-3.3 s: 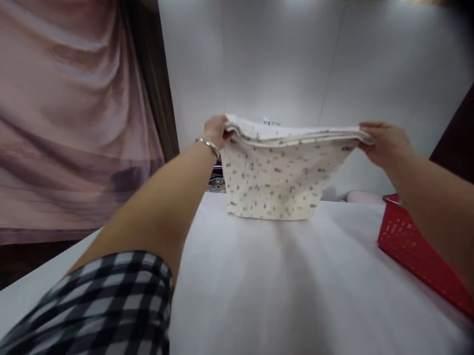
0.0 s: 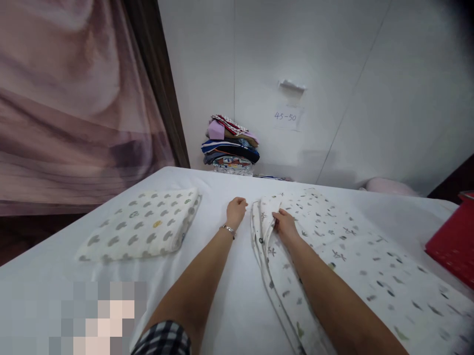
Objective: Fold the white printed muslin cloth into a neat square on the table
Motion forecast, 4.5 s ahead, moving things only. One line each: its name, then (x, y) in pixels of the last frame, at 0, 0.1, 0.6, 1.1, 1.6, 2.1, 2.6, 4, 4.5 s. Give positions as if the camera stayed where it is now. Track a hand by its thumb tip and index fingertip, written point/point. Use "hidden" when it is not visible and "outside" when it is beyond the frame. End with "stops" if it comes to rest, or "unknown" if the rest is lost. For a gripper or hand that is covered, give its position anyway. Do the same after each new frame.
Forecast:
white printed muslin cloth: (342, 261) (343, 260) (347, 261) (347, 259) (345, 258) (342, 254) (340, 252) (326, 247) (327, 250)
left hand: (247, 201)/(249, 202) (246, 207)/(247, 208) (256, 238)/(255, 226) (253, 219)/(254, 217) (240, 216)/(241, 211) (240, 204)/(243, 204) (239, 202)/(238, 205) (236, 208)/(239, 207) (240, 204)/(240, 206)
right hand: (272, 212)/(272, 208) (278, 211)/(278, 208) (288, 211)/(289, 207) (285, 211)/(286, 207) (283, 211)/(283, 208) (283, 212)/(284, 208) (282, 211)/(283, 208) (245, 215)/(241, 213) (243, 217)/(240, 216)

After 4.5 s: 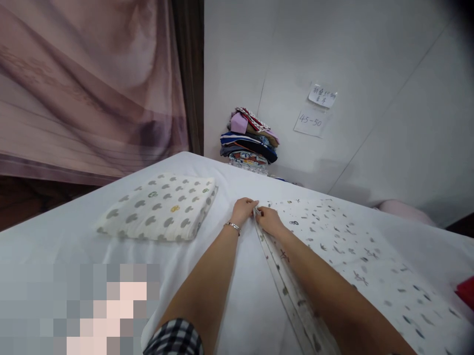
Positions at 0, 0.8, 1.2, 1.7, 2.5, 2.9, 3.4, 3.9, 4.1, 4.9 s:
white printed muslin cloth: (350, 269) (355, 282) (371, 307) (375, 313) (383, 321) (389, 323) (394, 327) (391, 322) (393, 321) (392, 316)
left hand: (256, 202)/(255, 205) (253, 202)/(252, 202) (257, 213)/(253, 210) (274, 270)/(276, 274) (286, 276)/(281, 275) (285, 258)/(280, 255) (272, 259)/(274, 258) (273, 261)/(276, 263) (275, 259)/(278, 264) (265, 240)/(267, 244)
right hand: (259, 216)/(255, 215) outside/(298, 349) outside (302, 306)/(299, 309) (315, 300)/(307, 297) (318, 300)/(312, 294) (311, 306)/(298, 297) (303, 329)/(298, 310) outside/(311, 336) outside

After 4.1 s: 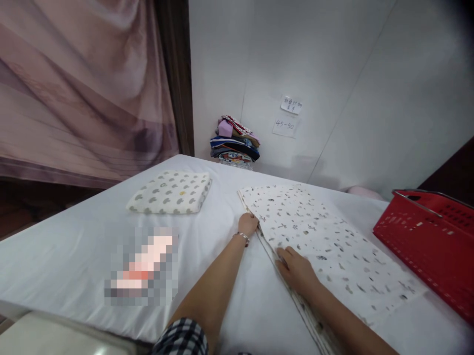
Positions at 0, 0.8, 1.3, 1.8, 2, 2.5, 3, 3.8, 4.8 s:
left hand: (255, 221)/(258, 224) (249, 212)/(250, 215) (260, 223)/(259, 224) (267, 237)/(266, 238) (263, 238)/(264, 240) (264, 238)/(266, 239) (272, 245)/(270, 247) (282, 262)/(278, 265) (282, 259)/(278, 265)
right hand: (280, 261)/(276, 255) (286, 272)/(279, 267) (291, 278)/(285, 273) (300, 274)/(292, 274) (297, 284)/(291, 284) (299, 280)/(291, 280) (298, 292)/(292, 285) (308, 293)/(300, 289) (329, 349)/(319, 323)

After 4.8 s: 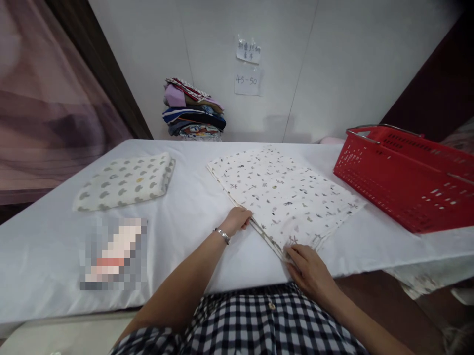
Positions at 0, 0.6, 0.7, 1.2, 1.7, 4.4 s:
left hand: (252, 214)/(249, 219) (255, 213)/(251, 220) (254, 213)/(250, 220) (253, 212)/(250, 220) (253, 215)/(250, 222) (210, 166)/(206, 167)
right hand: (291, 264)/(283, 250) (298, 267)/(290, 261) (298, 265)/(291, 264) (295, 276)/(293, 270) (303, 266)/(303, 274) (254, 224)/(252, 222)

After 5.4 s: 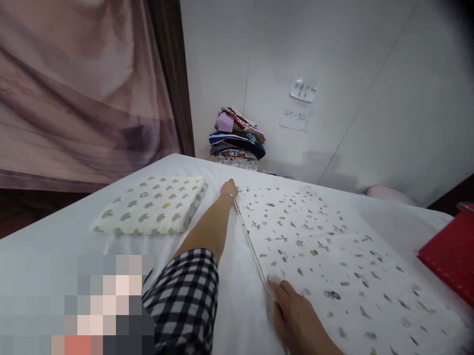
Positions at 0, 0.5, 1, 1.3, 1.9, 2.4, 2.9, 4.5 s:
white printed muslin cloth: (329, 250) (329, 253) (339, 268) (336, 267) (338, 270) (338, 266) stops
left hand: (234, 187)/(234, 184) (236, 192)/(230, 191) (245, 231)/(247, 237) (242, 239)/(245, 237) (243, 236)/(244, 234) (247, 233)/(247, 230) (250, 229)/(250, 227) (249, 232)/(251, 231)
right hand: (281, 303)/(266, 287) (278, 305)/(266, 285) (261, 248)/(261, 251) (253, 242)/(257, 240) (263, 239)/(261, 241) (262, 239)/(257, 237) (254, 240)/(253, 239) (256, 238)/(251, 236)

